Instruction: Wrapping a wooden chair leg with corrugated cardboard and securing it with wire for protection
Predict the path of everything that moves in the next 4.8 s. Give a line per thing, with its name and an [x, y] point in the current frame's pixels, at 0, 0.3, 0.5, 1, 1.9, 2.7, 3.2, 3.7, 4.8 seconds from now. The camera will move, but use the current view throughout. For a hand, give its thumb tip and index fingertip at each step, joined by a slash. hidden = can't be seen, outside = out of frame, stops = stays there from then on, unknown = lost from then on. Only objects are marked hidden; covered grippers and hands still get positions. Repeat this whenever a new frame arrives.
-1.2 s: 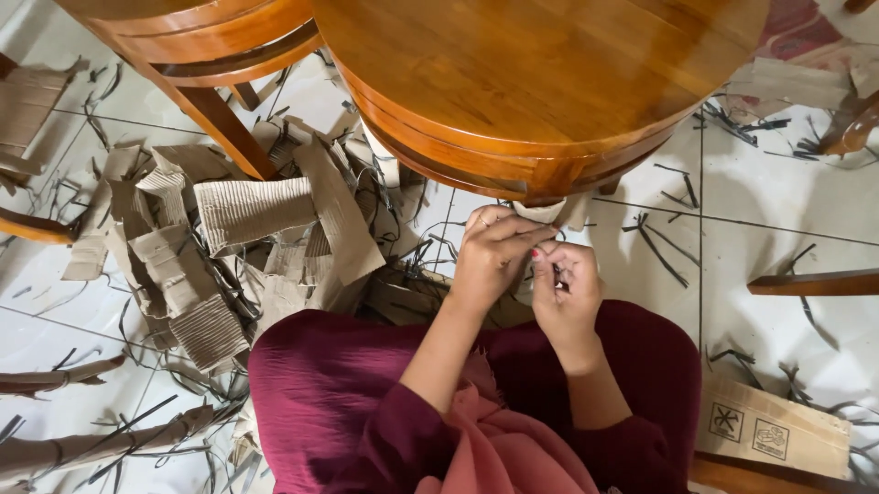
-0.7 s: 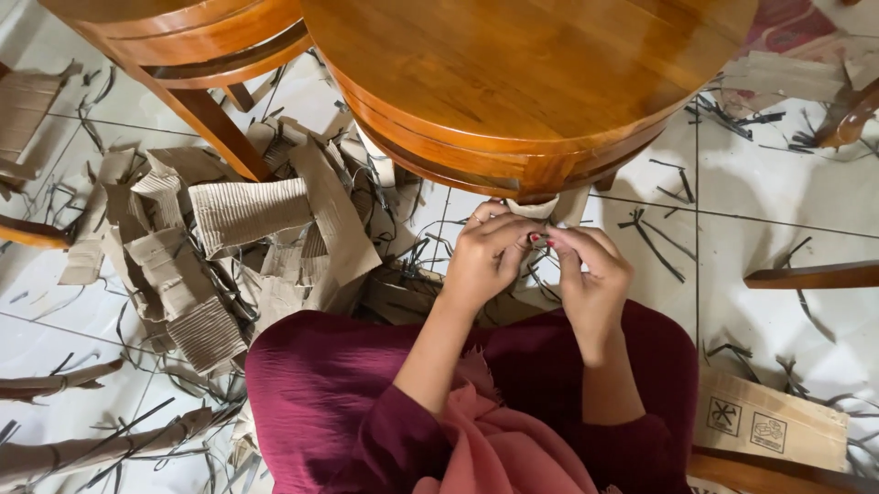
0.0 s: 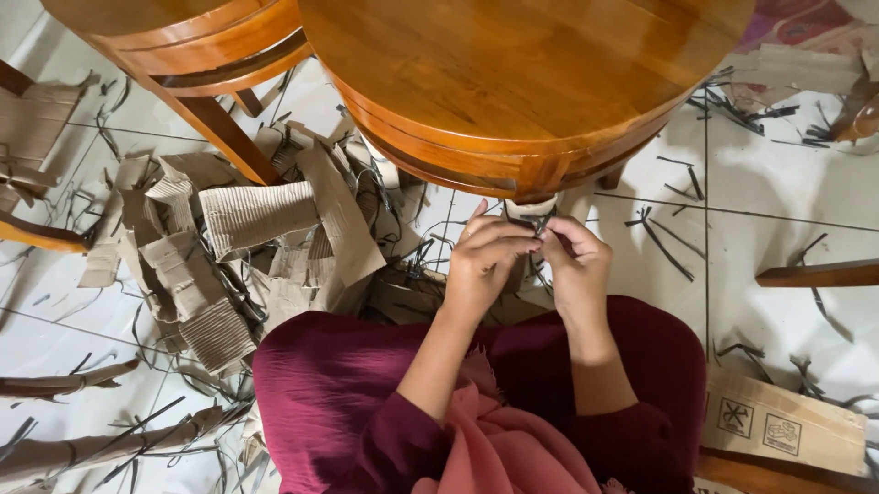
black wire tie: [537, 229] [536, 226] [539, 224] [507, 224] [523, 229] [516, 230] [520, 223] [516, 219] [511, 217]
left hand: [529, 237]/[538, 241] [528, 233]/[532, 240] [527, 233]/[538, 241] [502, 218]/[503, 219] [512, 211]/[504, 211] [522, 226]/[518, 220] [519, 221]/[527, 227] [519, 226]/[516, 228] [514, 236]/[498, 212]
right hand: [545, 234]/[541, 225] [528, 237]/[534, 227] [538, 225]/[535, 227] [530, 239]/[515, 250] [545, 227]/[536, 242] [521, 247]/[520, 251] [525, 227]/[519, 224] [523, 220]/[522, 224] [531, 221]/[517, 220]

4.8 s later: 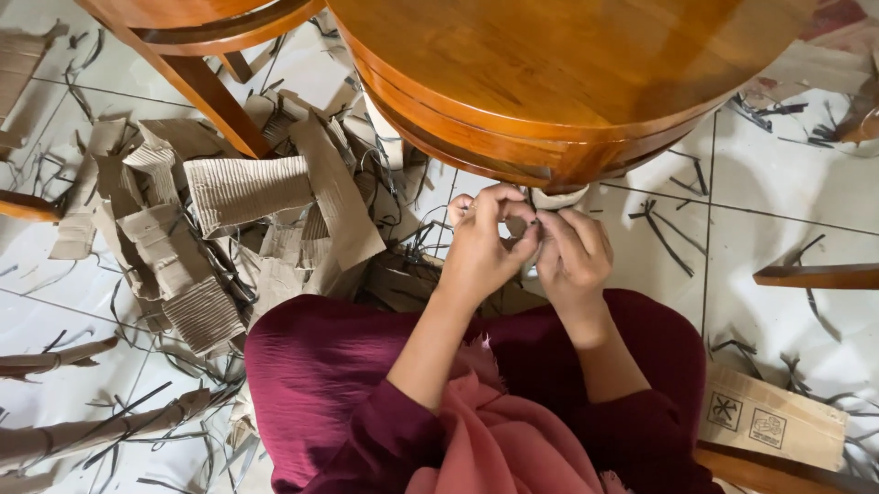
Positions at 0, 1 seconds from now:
left hand: [534, 231]/[521, 205] [534, 227]/[495, 205]

